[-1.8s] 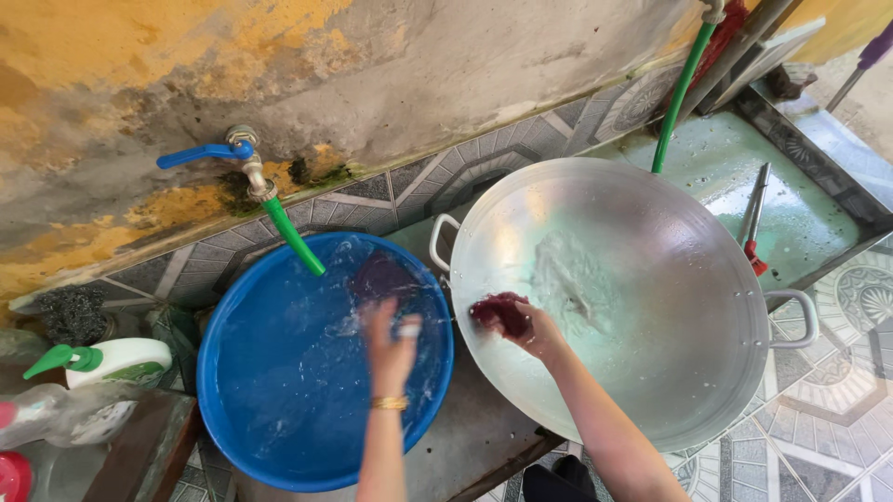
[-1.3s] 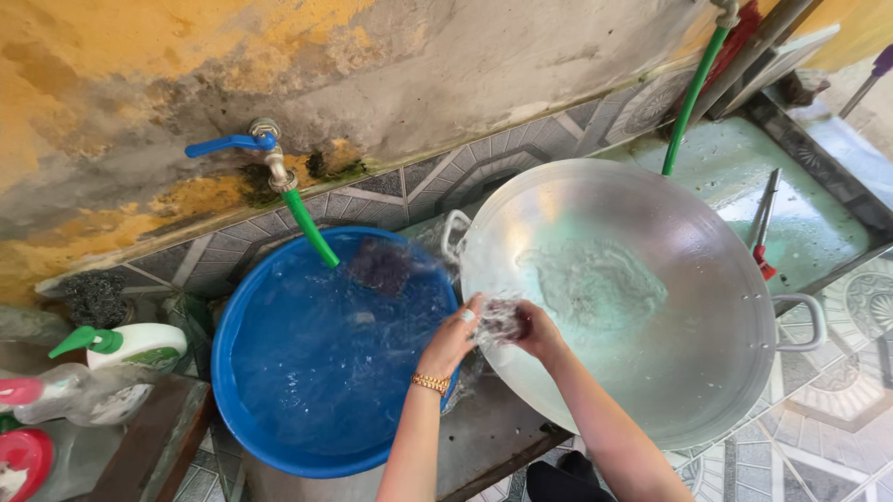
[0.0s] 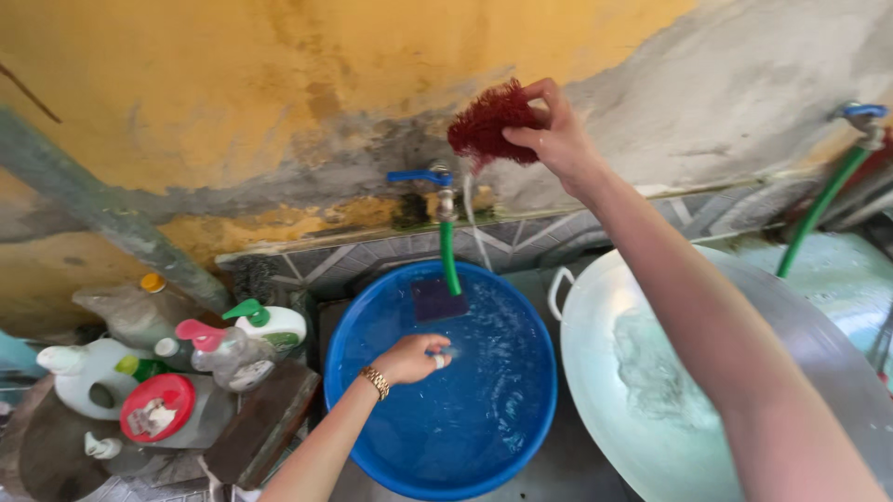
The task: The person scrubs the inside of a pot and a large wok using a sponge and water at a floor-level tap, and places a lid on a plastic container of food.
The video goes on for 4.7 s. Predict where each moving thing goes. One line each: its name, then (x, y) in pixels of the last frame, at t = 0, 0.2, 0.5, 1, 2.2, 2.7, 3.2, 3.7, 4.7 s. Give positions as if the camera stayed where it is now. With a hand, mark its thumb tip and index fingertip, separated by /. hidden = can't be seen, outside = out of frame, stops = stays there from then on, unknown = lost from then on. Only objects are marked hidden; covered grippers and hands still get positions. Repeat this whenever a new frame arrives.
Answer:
red mesh scrubber: (494, 125) (452, 155) (459, 161) stops
dark scouring sponge with green side: (437, 298) (437, 298) (437, 298) (415, 340) (274, 340) (475, 351) (722, 398) (790, 396) outside
large aluminium wok: (726, 383) (726, 383) (726, 383) (726, 383) (726, 383) (726, 383) (726, 383) (723, 376) (760, 402)
left hand: (449, 360)/(447, 343) (429, 355)/(427, 344) (402, 364)/(401, 355) (380, 392)/(379, 382) (224, 310)/(221, 308) (280, 329)/(247, 300) (599, 430)/(598, 404) (614, 438)/(616, 440) (858, 465)/(847, 453)
right hand: (515, 135)/(522, 107) (469, 174)/(456, 157) (510, 211)/(503, 208) (426, 357)/(423, 327) (290, 338)/(284, 337) (485, 347)/(477, 339) (722, 402)/(719, 394) (779, 400)/(774, 387) outside

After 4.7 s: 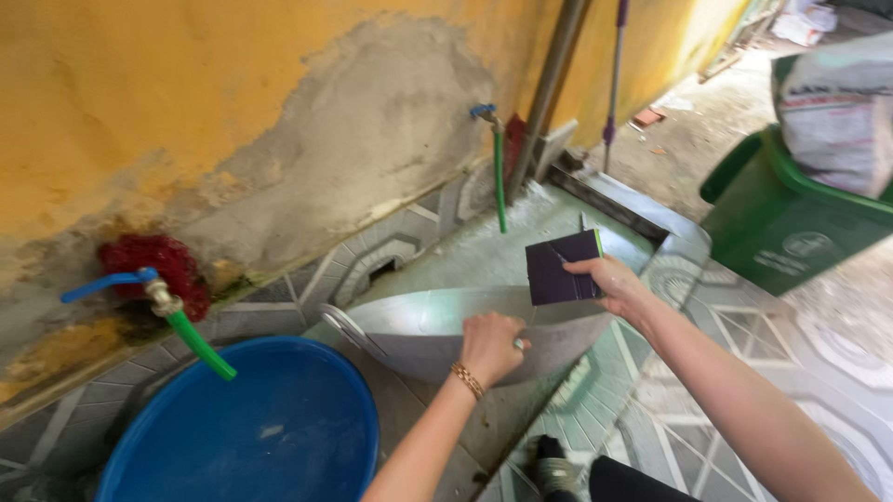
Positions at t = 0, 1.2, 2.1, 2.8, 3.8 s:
dark scouring sponge with green side: (564, 268) (495, 323) (497, 325) (458, 348) (500, 324)
left hand: (528, 341)/(521, 336) (519, 462)/(521, 452) (355, 374)/(342, 379) (362, 375)/(348, 373) (364, 387)/(351, 382)
right hand: (569, 265)/(561, 261) (499, 323)/(494, 319) (487, 337)/(482, 320) (456, 356)/(449, 342) (485, 345)/(485, 332)

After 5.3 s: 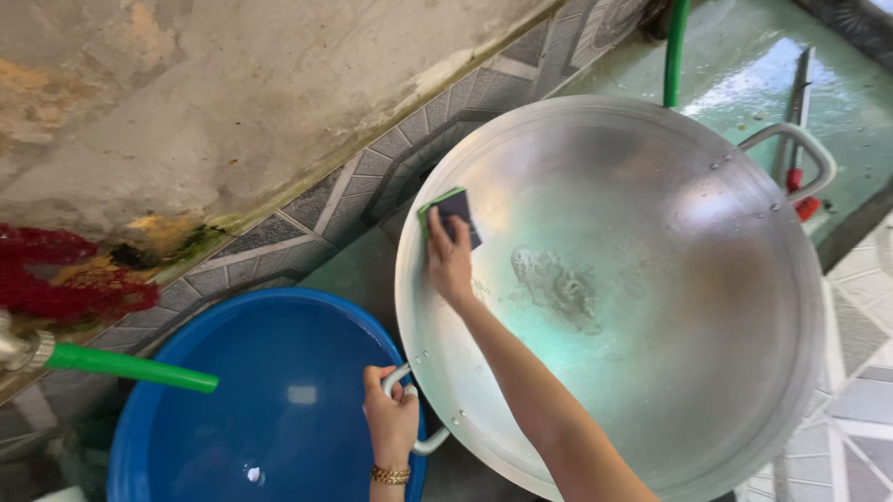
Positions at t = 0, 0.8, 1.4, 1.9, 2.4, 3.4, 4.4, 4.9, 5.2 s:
dark scouring sponge with green side: (451, 220) (484, 368) (519, 395) (633, 337) (649, 293) (572, 344) (630, 401) (722, 363) (763, 330)
large aluminium wok: (608, 300) (610, 321) (594, 309) (580, 302) (600, 309) (577, 296) (563, 302) stops
left hand: (409, 392)/(395, 375) (402, 365)/(394, 364) (397, 361)/(390, 358) (392, 363)/(385, 363) (391, 365)/(384, 360) (385, 352)/(379, 350) (385, 346)/(376, 343) (385, 350)/(376, 347) (380, 355)/(372, 351)
right hand: (431, 246)/(427, 216) (464, 377)/(466, 355) (500, 406)/(507, 382) (608, 353)/(608, 320) (615, 308)/(634, 275) (563, 365)/(549, 325) (610, 430)/(599, 391) (733, 385)/(699, 366) (741, 357)/(734, 321)

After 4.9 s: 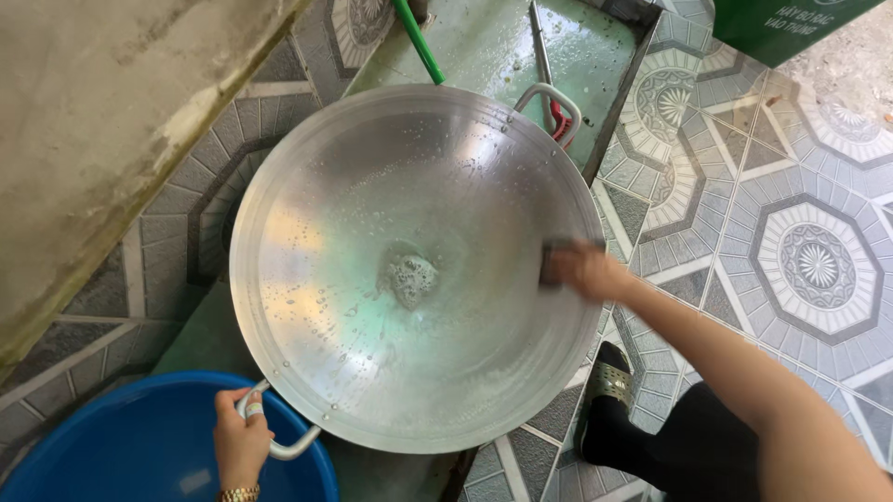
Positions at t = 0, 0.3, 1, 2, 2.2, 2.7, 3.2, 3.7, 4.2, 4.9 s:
dark scouring sponge with green side: (565, 264) (577, 224) (267, 263) (390, 108) (500, 116) (321, 214) (364, 270) (403, 272) (446, 88) (546, 151)
large aluminium wok: (419, 268) (422, 270) (446, 273) (460, 248) (456, 243) (477, 242) (462, 251) (457, 257) (459, 254) (450, 264)
left hand: (260, 397)/(253, 397) (256, 404)/(248, 404) (264, 400)/(259, 401) (277, 401)/(267, 400) (280, 401)/(272, 400) (294, 398)/(285, 396) (286, 399)/(276, 397) stops
right hand: (578, 277)/(551, 273) (572, 253)/(556, 226) (266, 291)/(253, 258) (399, 135)/(368, 105) (497, 145)/(487, 111) (335, 246)/(303, 217) (360, 302)/(350, 262) (392, 309)/(384, 286) (466, 120)/(433, 96) (556, 183)/(532, 162)

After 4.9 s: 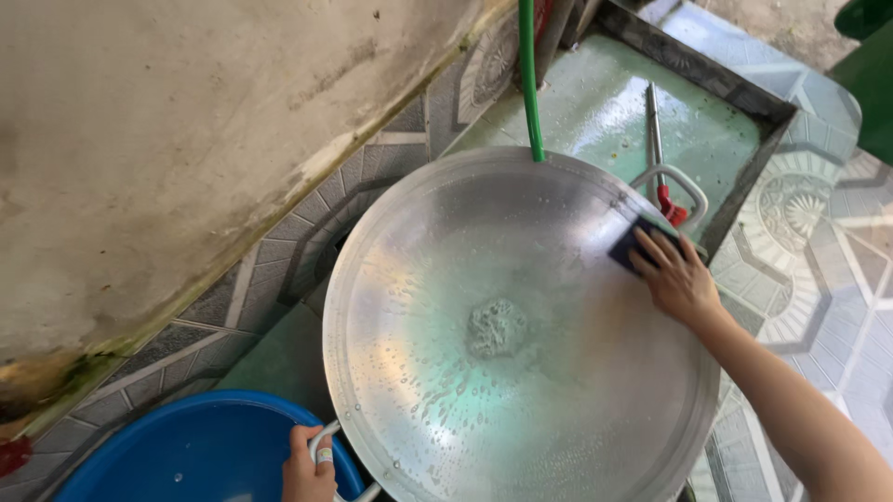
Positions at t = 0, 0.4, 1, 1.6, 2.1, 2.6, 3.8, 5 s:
dark scouring sponge with green side: (650, 247) (624, 253) (377, 412) (344, 416) (559, 448) (448, 316) (505, 329) (535, 294)
large aluminium wok: (520, 335) (507, 328) (515, 346) (511, 332) (498, 318) (509, 332) (493, 327) (518, 327)
left hand: (329, 440)/(320, 433) (321, 432)/(314, 425) (314, 428)/(305, 422) (306, 434)/(300, 430) (301, 430)/(294, 427) (312, 431)/(304, 430) (295, 430)/(287, 429) (313, 428)/(306, 424)
right hand: (655, 281)/(632, 254) (613, 288)/(596, 261) (373, 447)/(360, 413) (350, 454)/(331, 425) (577, 470)/(547, 466) (457, 344)/(435, 321) (493, 357)/(496, 327) (507, 341)/(515, 306)

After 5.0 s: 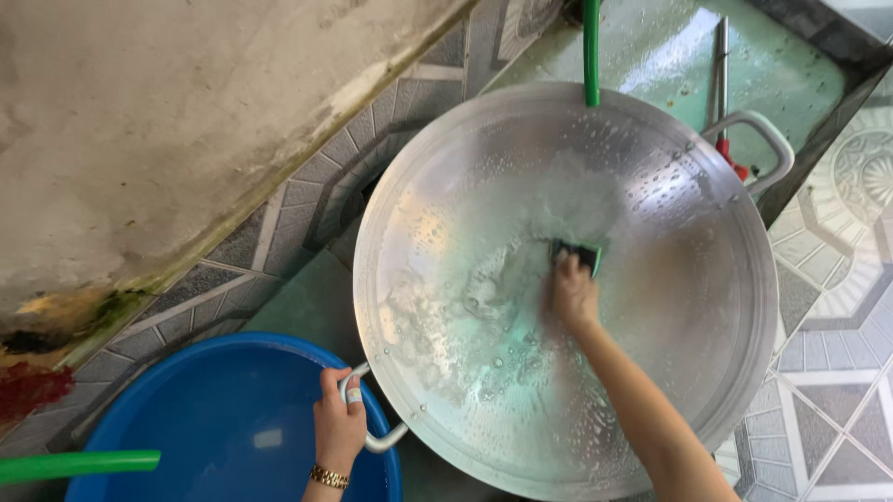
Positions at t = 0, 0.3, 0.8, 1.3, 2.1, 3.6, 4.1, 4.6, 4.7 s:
dark scouring sponge with green side: (575, 259) (563, 277) (571, 332) (459, 127) (414, 333) (604, 447) outside outside outside
large aluminium wok: (565, 291) (562, 291) (566, 295) (578, 280) (543, 294) (529, 280) (554, 278) stops
left hand: (355, 378)/(347, 374) (357, 378)/(348, 376) (360, 370)/(353, 368) (354, 371)/(348, 367) (346, 382)/(340, 379) (375, 441)/(350, 422) outside outside outside
right hand: (542, 306)/(552, 271) (534, 311)/(541, 280) (559, 347)/(553, 329) (470, 169)/(459, 148) (385, 355)/(412, 322) (607, 446)/(590, 428) outside outside outside

